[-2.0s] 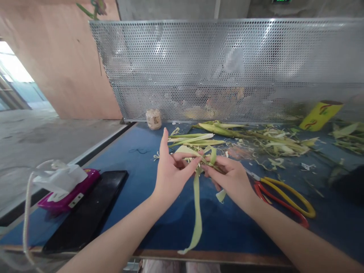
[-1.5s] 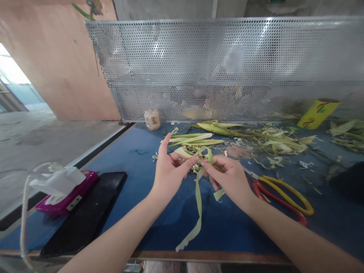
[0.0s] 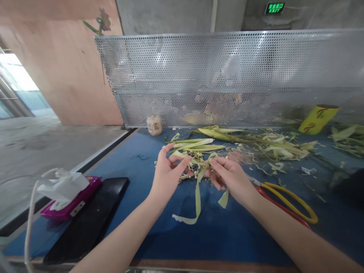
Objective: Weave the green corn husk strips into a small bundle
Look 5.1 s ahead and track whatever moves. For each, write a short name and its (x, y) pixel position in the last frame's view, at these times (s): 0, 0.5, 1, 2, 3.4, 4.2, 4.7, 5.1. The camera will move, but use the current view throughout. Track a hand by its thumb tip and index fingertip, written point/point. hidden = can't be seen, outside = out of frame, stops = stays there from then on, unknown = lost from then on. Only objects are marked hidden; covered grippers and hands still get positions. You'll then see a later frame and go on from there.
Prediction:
woven green corn husk strips: (205, 165) (206, 166) (206, 165) (205, 166) (202, 165) (193, 171) (202, 168) (207, 169)
left hand: (191, 155)/(177, 144) (208, 176)/(186, 148) (205, 170)/(180, 144) (200, 159)/(179, 143) (198, 160)/(184, 140) (199, 162)/(187, 150) (199, 163)/(185, 147) (204, 168)/(189, 147)
right hand: (207, 159)/(207, 170) (208, 161)/(204, 159) (207, 161)/(200, 150) (200, 157)/(195, 159) (218, 149)/(211, 162) (194, 188)/(192, 189) (209, 161)/(202, 163) (208, 157)/(210, 166)

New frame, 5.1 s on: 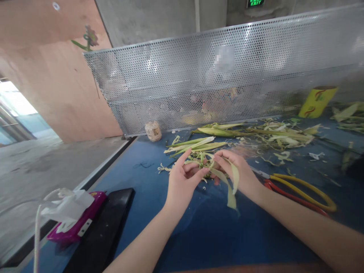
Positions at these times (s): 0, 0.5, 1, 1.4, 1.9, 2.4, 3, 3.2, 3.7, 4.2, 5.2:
woven green corn husk strips: (212, 168) (208, 169) (202, 173) (209, 168) (210, 166) (205, 163) (203, 170) (205, 171) (209, 171) (211, 172) (210, 177)
left hand: (209, 168)/(190, 148) (203, 164)/(187, 147) (200, 167)/(187, 147) (208, 176)/(196, 151) (211, 173)/(196, 151) (199, 161)/(189, 148) (202, 171)/(192, 149) (206, 176)/(188, 150) (211, 177)/(193, 150) (207, 168)/(191, 147) (217, 178)/(214, 159)
right hand: (211, 156)/(214, 164) (208, 159)/(209, 170) (208, 177)/(206, 182) (211, 166)/(217, 175) (210, 162)/(215, 171) (213, 167)/(212, 163) (212, 175)/(207, 181) (210, 180)/(206, 180) (209, 169)/(209, 168) (222, 152)/(210, 166) (212, 173)/(205, 175)

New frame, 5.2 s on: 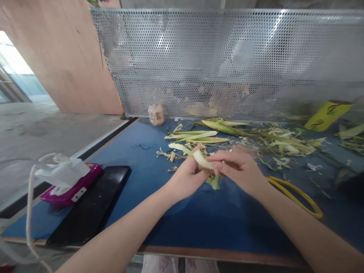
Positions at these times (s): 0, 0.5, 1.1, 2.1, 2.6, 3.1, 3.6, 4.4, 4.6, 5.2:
woven green corn husk strips: (210, 168) (207, 167) (202, 156) (205, 167) (204, 166) (204, 168) (205, 171) (206, 179) (208, 174) (204, 168)
right hand: (214, 164)/(206, 164) (214, 169)/(210, 171) (212, 171)/(205, 171) (215, 164)/(207, 164) (210, 169)/(205, 169) (207, 170)/(204, 171) (209, 174)/(206, 177) (207, 175)/(204, 169) (207, 184)/(202, 167) (208, 178)/(210, 182)

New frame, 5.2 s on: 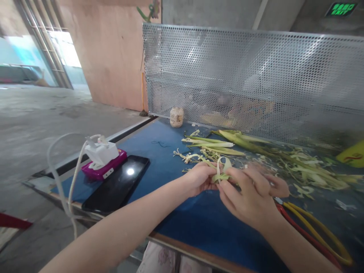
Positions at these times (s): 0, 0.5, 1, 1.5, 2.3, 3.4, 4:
woven green corn husk strips: (220, 174) (212, 165) (221, 168) (224, 168) (231, 165) (228, 173) (220, 175)
right hand: (223, 185)/(225, 189) (215, 226)/(219, 235) (243, 162)/(241, 174) (224, 173)/(219, 161) (229, 163)/(232, 157) (235, 166)/(233, 167) (227, 177)/(226, 174)

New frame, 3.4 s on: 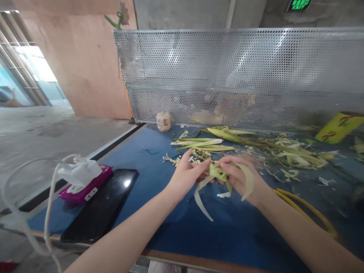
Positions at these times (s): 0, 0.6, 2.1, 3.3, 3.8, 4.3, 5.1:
woven green corn husk strips: (216, 172) (208, 176) (209, 167) (213, 164) (215, 163) (217, 166) (214, 169)
left hand: (211, 158)/(194, 150) (197, 147)/(178, 139) (214, 166)/(194, 142) (212, 167)/(193, 139) (208, 171)/(200, 139) (215, 175)/(197, 139) (209, 158)/(174, 136)
right hand: (220, 165)/(219, 166) (215, 177)/(213, 175) (211, 173)/(210, 176) (216, 165)/(215, 166) (211, 167)/(220, 174) (216, 163)/(220, 170) (211, 168)/(213, 182)

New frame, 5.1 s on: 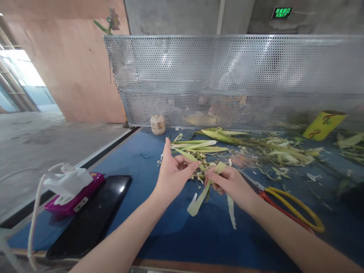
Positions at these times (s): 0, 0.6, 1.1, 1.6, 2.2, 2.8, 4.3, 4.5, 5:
left hand: (201, 161)/(168, 140) (212, 179)/(179, 147) (213, 178)/(182, 146) (207, 173)/(183, 138) (212, 179)/(197, 145) (205, 169)/(186, 140) (203, 166)/(188, 140) (200, 164)/(186, 140) (209, 179)/(184, 143)
right hand: (204, 171)/(207, 184) (206, 173)/(212, 175) (213, 161)/(212, 170) (211, 168)/(206, 166) (214, 163)/(219, 173) (205, 179)/(205, 187) (203, 170)/(205, 179) (204, 170)/(205, 178) (209, 164)/(213, 169)

